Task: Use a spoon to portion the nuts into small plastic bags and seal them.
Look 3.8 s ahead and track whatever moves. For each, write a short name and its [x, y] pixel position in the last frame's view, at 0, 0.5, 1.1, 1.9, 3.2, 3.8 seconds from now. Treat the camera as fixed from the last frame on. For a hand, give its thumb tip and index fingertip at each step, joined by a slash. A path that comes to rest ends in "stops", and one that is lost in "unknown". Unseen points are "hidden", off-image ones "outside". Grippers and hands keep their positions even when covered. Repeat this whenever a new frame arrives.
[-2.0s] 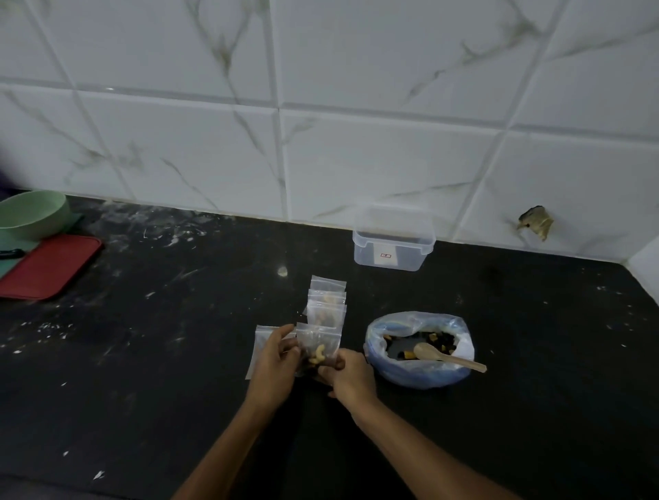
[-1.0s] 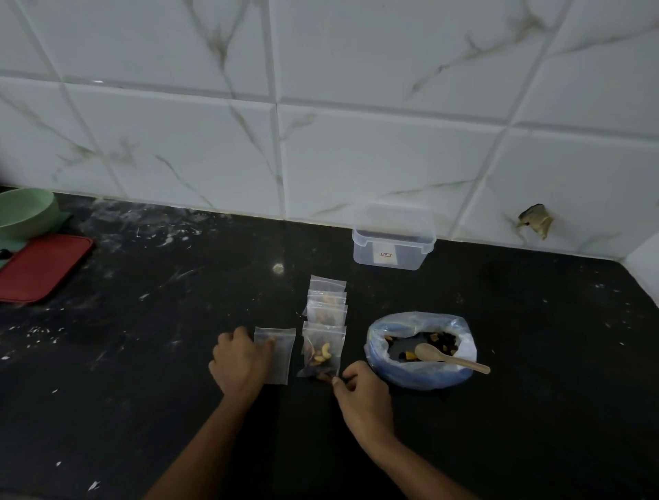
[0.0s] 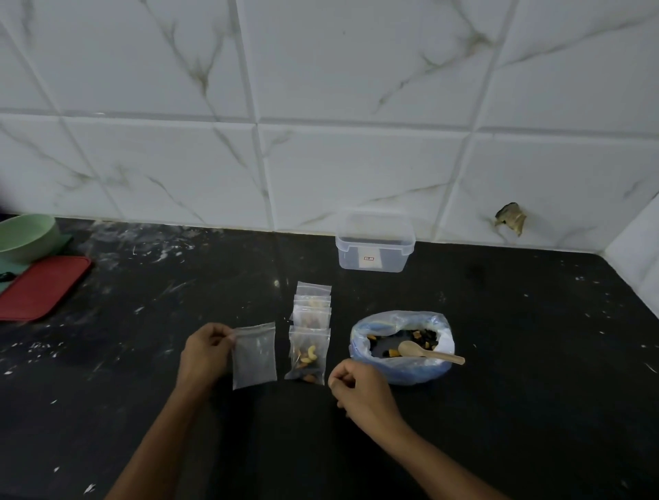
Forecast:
small clear zip bag: [254, 356] [339, 315] [414, 329] [420, 316] [392, 330] [401, 335]
wooden spoon: [427, 354] [427, 354] [427, 354] [427, 354] [430, 341] [411, 345]
left hand: [230, 337]/[234, 334] [319, 280]/[327, 281] [401, 298]/[391, 310] [431, 352]/[408, 281] [400, 350]/[392, 317] [409, 355]/[401, 324]
right hand: [331, 378]/[327, 379] [368, 281]/[363, 282] [407, 314]/[405, 318] [422, 302]/[422, 307] [432, 324]/[425, 320] [420, 338]/[414, 342]

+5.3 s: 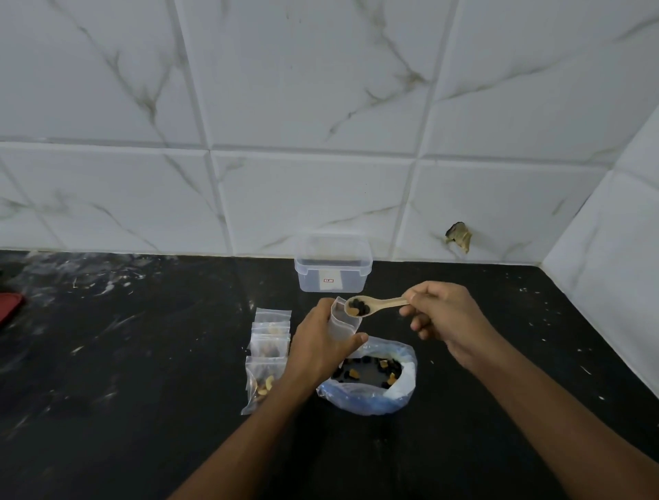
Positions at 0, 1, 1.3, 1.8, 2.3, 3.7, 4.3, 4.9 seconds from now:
small clear zip bag: [343, 324] [330, 348] [331, 350] [330, 353] [325, 344] [335, 351] [338, 363] [336, 364]
wooden spoon: [377, 304] [392, 366] [363, 366] [359, 369] [377, 352] hidden [381, 379] [369, 365]
left hand: [367, 333]/[345, 304] [352, 354]/[341, 332] [353, 357]/[343, 336] [352, 360]/[343, 340] [348, 351]/[337, 332] [357, 358]/[348, 339] [358, 363]/[348, 343] [355, 365]/[347, 347]
right hand: [410, 295]/[399, 297] [404, 357]/[401, 357] [377, 359]/[368, 366] [374, 366]/[363, 366] [403, 352]/[394, 350] [398, 372]/[392, 365] [395, 358]/[391, 364] [384, 359]/[376, 360]

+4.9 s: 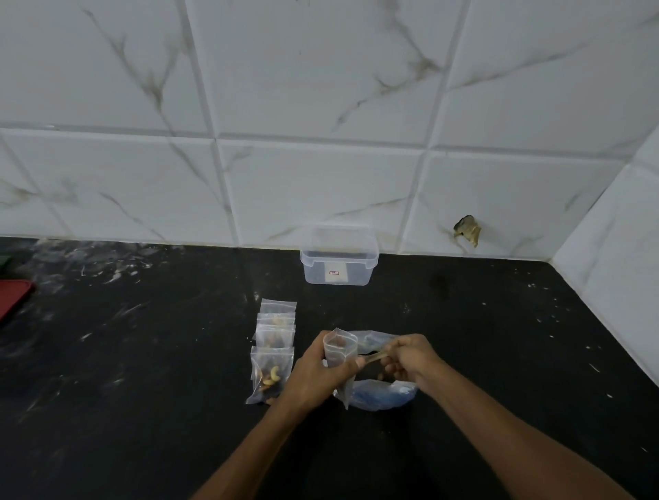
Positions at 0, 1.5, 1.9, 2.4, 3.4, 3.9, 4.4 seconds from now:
small clear zip bag: [341, 356] [348, 317] [332, 330] [334, 335] [360, 318] [359, 328] [361, 337]
wooden spoon: [374, 358] [379, 298] [395, 356] [388, 356] stops
left hand: [360, 357]/[352, 339] [372, 322]/[353, 302] [356, 334]/[338, 315] [358, 342]/[342, 321] [345, 301]/[351, 303] [356, 308]/[361, 308] [358, 314]/[363, 314]
right hand: [389, 353]/[381, 353] [401, 304]/[394, 308] [417, 352]/[411, 353] [407, 350]/[406, 347] [377, 302]/[370, 312] [366, 310]/[362, 309] [367, 316]/[362, 314]

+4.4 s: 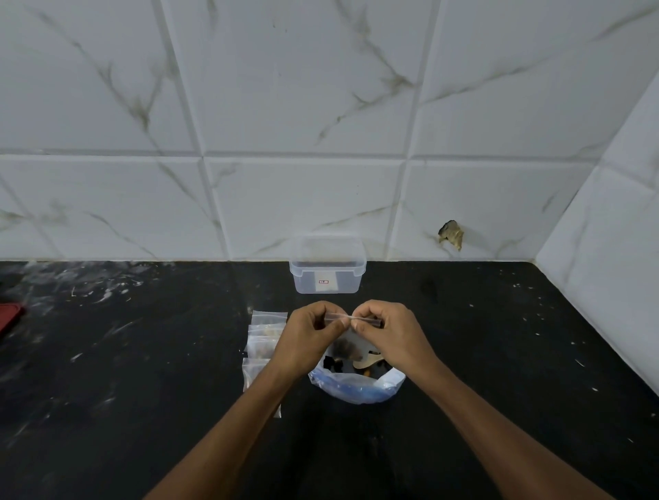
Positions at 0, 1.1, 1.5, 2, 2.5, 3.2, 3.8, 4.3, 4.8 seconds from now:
small clear zip bag: [348, 342] [349, 344] [345, 341] [342, 343] [332, 341] [258, 385] [244, 403] [242, 398] [247, 398]
left hand: [344, 320]/[349, 320] [345, 324]/[348, 327] [329, 321]/[333, 324] [323, 322]/[324, 327] [313, 319]/[317, 325] [243, 393]/[256, 374] [234, 424]/[248, 396] [244, 424]/[250, 414] [258, 402]/[250, 370]
right hand: [353, 321]/[348, 320] [357, 328]/[354, 328] [362, 325]/[358, 325] [361, 324]/[360, 326] [358, 323]/[354, 323] [280, 403]/[273, 394] [264, 417]/[267, 408] [264, 412]/[276, 397] [326, 376]/[329, 373]

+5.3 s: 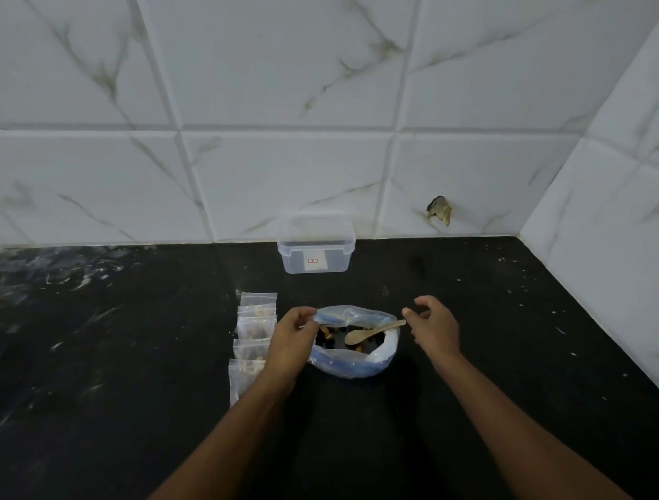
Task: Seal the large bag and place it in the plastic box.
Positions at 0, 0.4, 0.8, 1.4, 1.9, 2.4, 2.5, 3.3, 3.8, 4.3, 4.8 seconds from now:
wooden spoon: [373, 331] [372, 330] [367, 374] [348, 425] stops
large blue-trimmed zip bag of nuts: [353, 341] [353, 341] [353, 341] [353, 341] [350, 342] [357, 336] [357, 342] [360, 334] [363, 334] [350, 332] [371, 322]
left hand: [313, 321]/[317, 308] [307, 322]/[313, 313] [298, 325]/[305, 318] [302, 332]/[291, 325] [306, 328]/[304, 333] [318, 325]/[317, 331] [319, 331]/[317, 331] [305, 311]/[315, 316] [310, 329]/[316, 326] [301, 316]/[297, 317] [311, 312]/[306, 315]
right hand: [405, 310]/[414, 301] [408, 322]/[401, 324] [413, 368]/[403, 369] [393, 402]/[388, 405] [385, 343]/[384, 343] [392, 322]/[385, 331] [391, 329]/[387, 330] [405, 324]/[400, 335] [403, 333]/[406, 331] [398, 320]/[392, 313] [431, 301]/[431, 298]

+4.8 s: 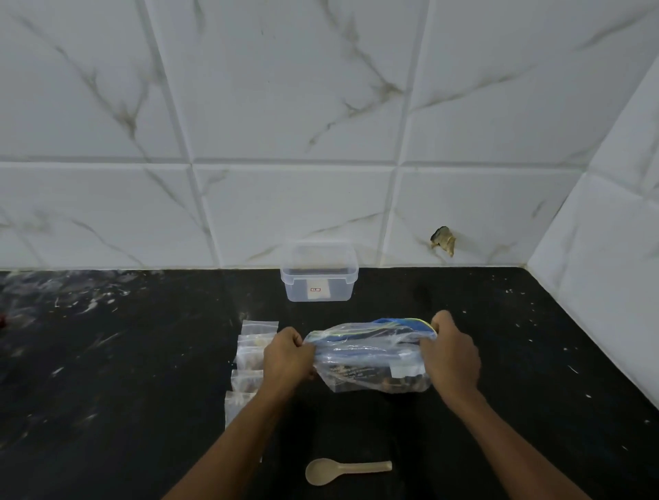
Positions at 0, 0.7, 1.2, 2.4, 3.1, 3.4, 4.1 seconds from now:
left hand: [310, 344]/[305, 347] [322, 341]/[317, 347] [312, 319]/[306, 329] [317, 321]/[317, 333] [311, 306]/[302, 311] [328, 318]/[318, 314] [317, 311]/[318, 313]
right hand: [433, 336]/[433, 332] [437, 337]/[432, 331] [438, 333]/[443, 332] [422, 331]/[417, 328] [425, 341]/[415, 317] [421, 351]/[436, 335] [397, 333]/[397, 315]

